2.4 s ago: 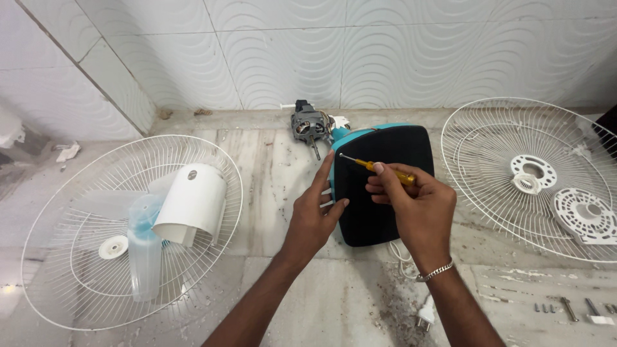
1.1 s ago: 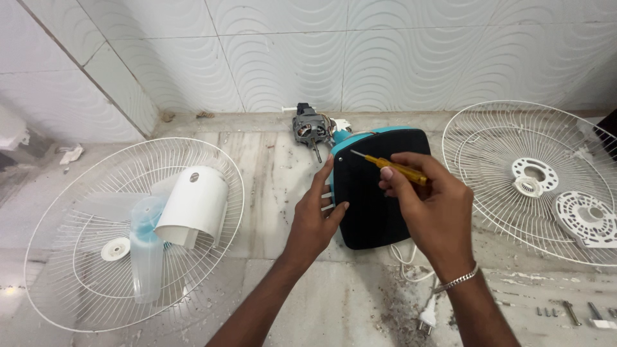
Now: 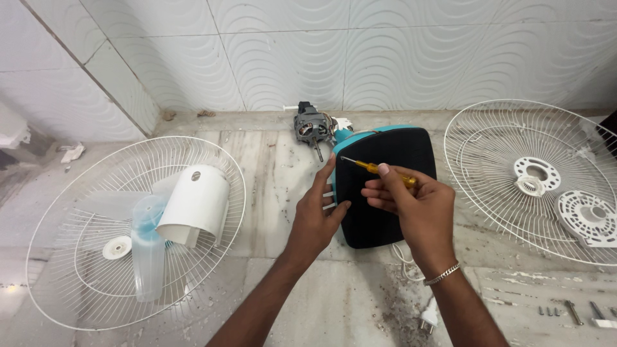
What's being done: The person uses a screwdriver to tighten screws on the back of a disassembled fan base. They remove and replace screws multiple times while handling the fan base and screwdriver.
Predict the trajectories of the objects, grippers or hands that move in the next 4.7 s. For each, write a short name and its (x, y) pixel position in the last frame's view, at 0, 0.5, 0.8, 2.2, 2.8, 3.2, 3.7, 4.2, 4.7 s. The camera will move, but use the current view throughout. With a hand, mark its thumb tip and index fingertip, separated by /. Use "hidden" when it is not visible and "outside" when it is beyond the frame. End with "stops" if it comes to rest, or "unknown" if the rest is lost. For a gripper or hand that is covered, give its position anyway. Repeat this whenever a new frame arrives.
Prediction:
yellow-handled screwdriver: (379, 170) (381, 170) (381, 170) (363, 174) (382, 172) (376, 175) (370, 180) (375, 173) (377, 175)
right hand: (385, 168)/(380, 169) (389, 167)/(382, 168) (389, 166)/(382, 169) (384, 191)/(368, 171) (383, 171)/(383, 166) (377, 173)/(375, 170) (363, 186)/(371, 170) (377, 183)/(378, 165) (376, 175)/(375, 170)

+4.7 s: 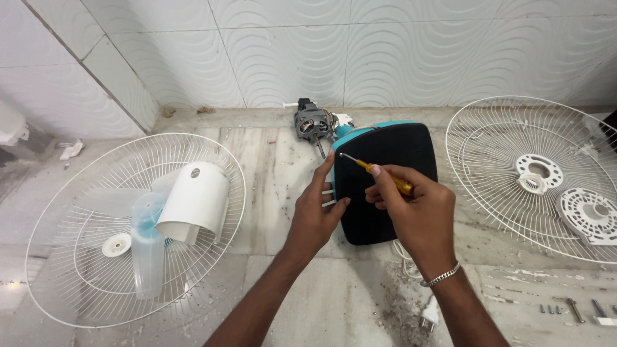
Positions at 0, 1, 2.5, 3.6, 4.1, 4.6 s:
yellow-handled screwdriver: (377, 173) (364, 173) (363, 171) (376, 172) stops
right hand: (376, 172)/(376, 167) (367, 185)/(367, 166) (368, 181)/(372, 167) (375, 174)/(378, 167) stops

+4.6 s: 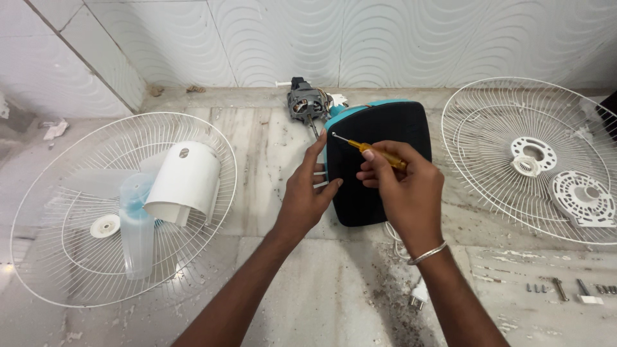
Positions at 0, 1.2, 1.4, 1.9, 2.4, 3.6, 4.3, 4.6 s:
yellow-handled screwdriver: (370, 150) (368, 149) (369, 149) (354, 150) (380, 142) (355, 149) (463, 151) (482, 225)
right hand: (370, 152)/(368, 145) (363, 151)/(364, 141) (366, 150)/(366, 143) (362, 165)/(358, 146) (376, 149)/(384, 132) (364, 162)/(359, 146) (462, 163)/(468, 137) (479, 232)/(485, 219)

